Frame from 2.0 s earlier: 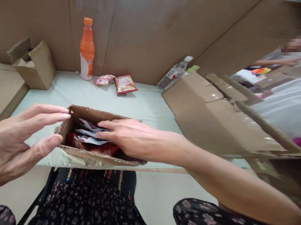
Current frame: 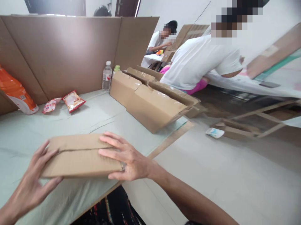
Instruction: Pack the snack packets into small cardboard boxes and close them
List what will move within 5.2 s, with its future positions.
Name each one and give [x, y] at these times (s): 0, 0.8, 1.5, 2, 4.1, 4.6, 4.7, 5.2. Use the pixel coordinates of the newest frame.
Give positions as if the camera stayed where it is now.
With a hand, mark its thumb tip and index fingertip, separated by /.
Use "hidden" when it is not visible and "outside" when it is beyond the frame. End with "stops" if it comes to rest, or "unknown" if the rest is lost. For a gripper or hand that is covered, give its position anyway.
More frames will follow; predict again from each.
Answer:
small cardboard box: [82, 156] [111, 95] [110, 99] stops
small cardboard box with clear tape: outside outside outside outside [54, 160] [54, 164] [53, 163] [58, 164]
large red snack packet: [73, 102] [73, 102] [73, 102] [73, 102] [117, 151] [118, 151] [118, 146] outside
right hand: [108, 178]/[99, 152] [114, 101]/[118, 92] [98, 135]/[98, 131] [97, 134]/[96, 131] [113, 144]/[115, 141] [115, 141]/[118, 139] [117, 132]/[121, 133] [10, 138]/[33, 116]

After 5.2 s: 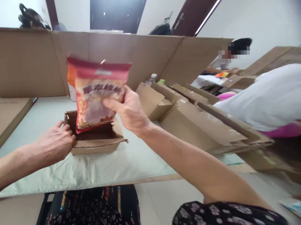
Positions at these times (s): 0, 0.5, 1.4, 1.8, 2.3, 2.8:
small cardboard box with clear tape: [95, 136] [96, 137] [96, 138] [102, 137] stops
large red snack packet: [99, 95] [83, 130] [94, 137] [99, 137] stops
left hand: [67, 142]/[68, 145] [72, 143]/[72, 144] [78, 153]/[89, 144] [76, 122]/[81, 109] [84, 123]/[86, 111] [84, 125]/[86, 111]
right hand: [104, 97]/[109, 91] [93, 135]/[93, 134] [102, 137]/[101, 139] [119, 139]/[128, 146] [132, 141]/[134, 149] [118, 128]/[118, 136]

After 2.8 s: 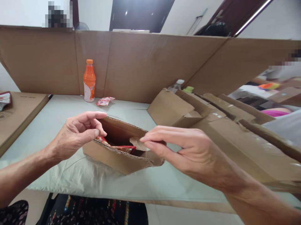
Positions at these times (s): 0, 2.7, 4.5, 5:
small cardboard box with clear tape: [121, 147] [114, 141] [113, 139] [116, 136]
small pink snack packet: [105, 101] [103, 135] hidden hidden
left hand: [103, 131]/[108, 117] [95, 146]/[110, 153] [91, 130]/[95, 126] [95, 141]/[93, 124]
right hand: [143, 140]/[141, 148] [109, 143]/[109, 144] [136, 168]/[132, 139] [143, 158]/[145, 138]

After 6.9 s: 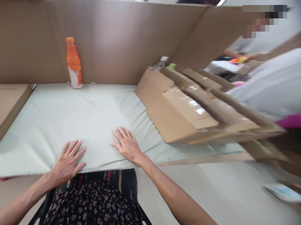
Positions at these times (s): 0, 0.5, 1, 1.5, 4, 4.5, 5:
left hand: [84, 163]/[87, 149] [32, 152]/[26, 145] outside outside unknown
right hand: [114, 143]/[114, 132] [118, 148]/[115, 138] [118, 150]/[118, 141] [119, 152]/[119, 142] [186, 153]/[182, 157] [194, 162]/[186, 165] [143, 142]/[138, 138]

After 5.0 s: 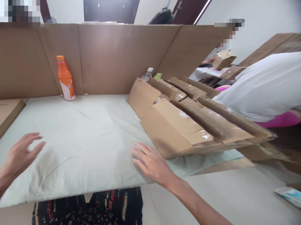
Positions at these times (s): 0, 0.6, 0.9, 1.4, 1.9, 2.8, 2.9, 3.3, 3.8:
left hand: [44, 140]/[42, 137] [94, 127]/[94, 120] [99, 147]/[98, 134] [101, 189]/[109, 176] [99, 191]/[107, 189] unknown
right hand: [136, 156]/[131, 151] [96, 125]/[96, 119] [96, 125]/[96, 118] [104, 144]/[102, 135] [103, 144]/[101, 136] [88, 156]/[84, 151] [87, 135]/[84, 132] [88, 132]/[87, 132] [92, 137]/[92, 140]

